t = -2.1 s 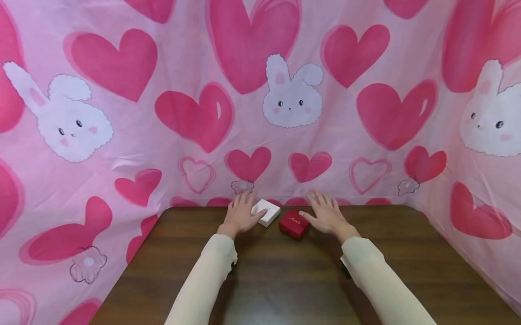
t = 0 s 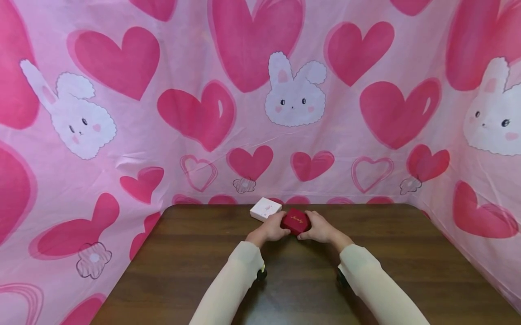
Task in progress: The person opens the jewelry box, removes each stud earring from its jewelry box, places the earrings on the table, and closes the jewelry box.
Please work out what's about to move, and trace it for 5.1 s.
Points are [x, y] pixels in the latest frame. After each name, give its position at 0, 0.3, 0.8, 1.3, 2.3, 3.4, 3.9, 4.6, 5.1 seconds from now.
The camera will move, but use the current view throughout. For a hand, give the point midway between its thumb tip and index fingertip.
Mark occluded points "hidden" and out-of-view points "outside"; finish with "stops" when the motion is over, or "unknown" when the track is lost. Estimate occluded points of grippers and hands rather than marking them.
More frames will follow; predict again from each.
red jewelry box lid with gold lettering: [296, 219] [296, 221] [295, 219] [294, 220] [293, 226] [295, 240] [295, 246] [296, 249] [294, 250]
left hand: [291, 226] [290, 227] [290, 225] [289, 226] [287, 231] [286, 245] [286, 249] [285, 255] [287, 255]
right hand: [301, 227] [301, 227] [301, 226] [300, 227] [300, 233] [301, 246] [301, 252] [300, 255] [293, 255]

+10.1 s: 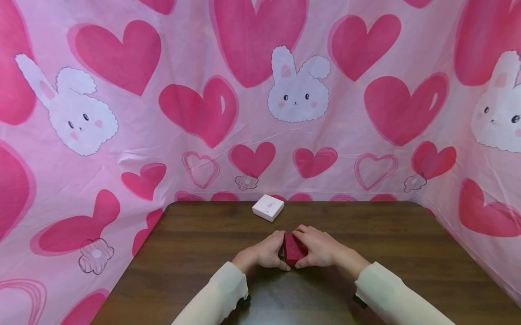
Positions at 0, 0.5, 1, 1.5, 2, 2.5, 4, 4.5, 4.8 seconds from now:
right hand: [293, 255] [293, 254] [293, 253] [295, 251] [295, 250] [295, 250] [300, 252] [303, 252] [304, 252]

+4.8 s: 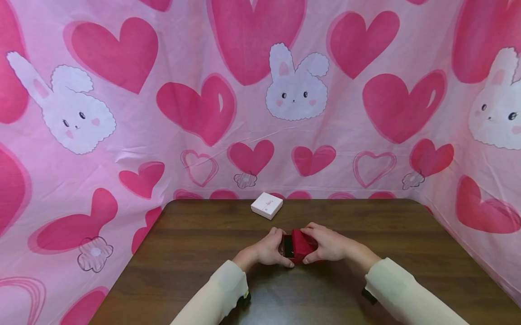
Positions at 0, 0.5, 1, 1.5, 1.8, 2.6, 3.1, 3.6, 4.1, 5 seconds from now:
red jewelry box lid with gold lettering: [303, 243] [304, 241] [308, 240] [313, 240] [317, 238] [319, 238] [321, 231] [323, 230] [333, 230] [343, 230]
right hand: [302, 249] [303, 249] [307, 248] [311, 247] [313, 247] [317, 243] [322, 239] [328, 238] [337, 238] [345, 236]

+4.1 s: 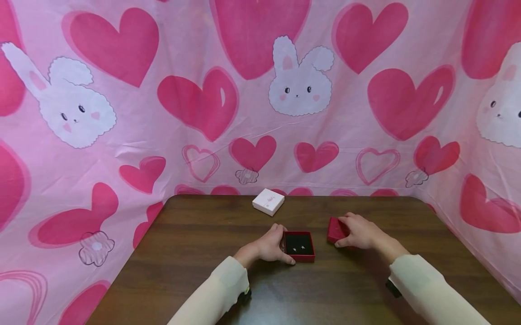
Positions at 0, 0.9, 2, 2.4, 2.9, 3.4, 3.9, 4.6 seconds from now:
red jewelry box lid with gold lettering: [338, 230] [348, 230] [345, 230] [352, 232] stops
right hand: [338, 235] [346, 234] [347, 237] [343, 240] [333, 240] [322, 239] [312, 243] [305, 248]

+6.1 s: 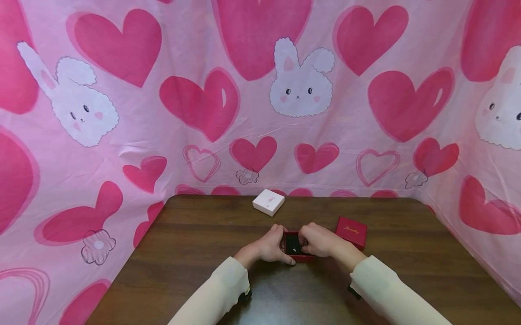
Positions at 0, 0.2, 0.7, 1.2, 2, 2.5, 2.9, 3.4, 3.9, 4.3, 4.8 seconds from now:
right hand: [303, 252] [303, 252] [303, 252] [303, 252] [303, 251] [305, 251] [306, 251] [306, 252] [304, 259] [303, 262] [303, 274]

